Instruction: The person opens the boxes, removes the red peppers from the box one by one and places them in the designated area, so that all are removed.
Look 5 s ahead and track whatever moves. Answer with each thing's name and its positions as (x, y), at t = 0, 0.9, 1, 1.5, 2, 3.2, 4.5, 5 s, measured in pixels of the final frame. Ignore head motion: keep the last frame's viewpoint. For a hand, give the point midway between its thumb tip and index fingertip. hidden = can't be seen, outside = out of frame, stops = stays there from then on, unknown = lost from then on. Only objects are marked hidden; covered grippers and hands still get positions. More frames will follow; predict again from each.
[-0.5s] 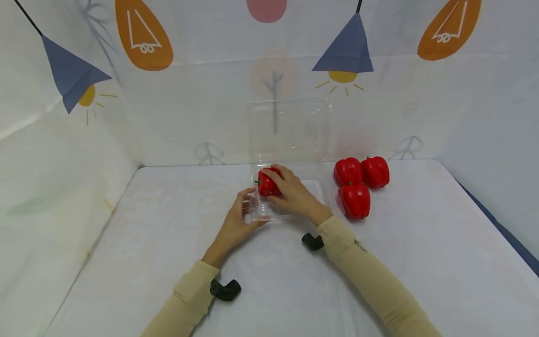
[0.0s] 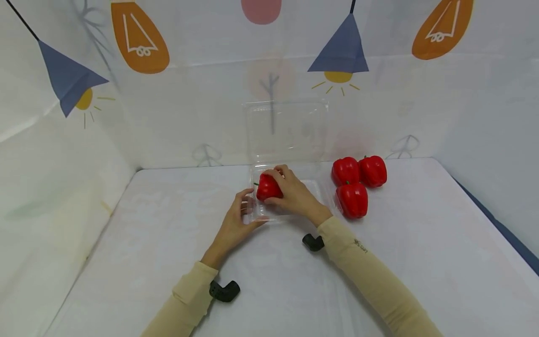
red bell pepper: (269, 187) (278, 188) (281, 189) (288, 189) (297, 190) (319, 184) (344, 178) (356, 176)
right hand: (265, 189) (274, 188) (275, 188) (284, 188) (294, 188) (319, 180) (348, 171) (363, 167)

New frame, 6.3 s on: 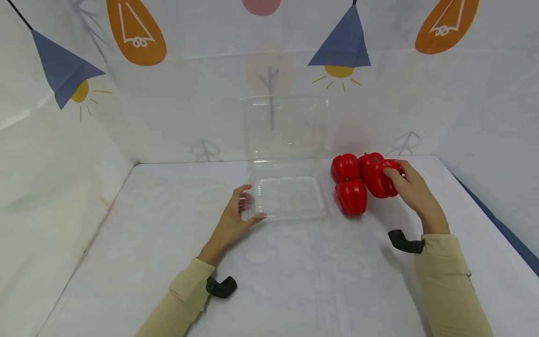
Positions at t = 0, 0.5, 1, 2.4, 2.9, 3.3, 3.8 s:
red bell pepper: (382, 179) (383, 186) (384, 191) (383, 195) stops
clear plastic clamshell box: (286, 164) (286, 164) (286, 164) (286, 166) (288, 177) (292, 183) (296, 199)
left hand: (258, 202) (258, 203) (258, 202) (258, 205) (263, 219) (265, 232) (255, 212)
right hand: (393, 165) (391, 172) (390, 178) (388, 185) (397, 175) (401, 169) (394, 165)

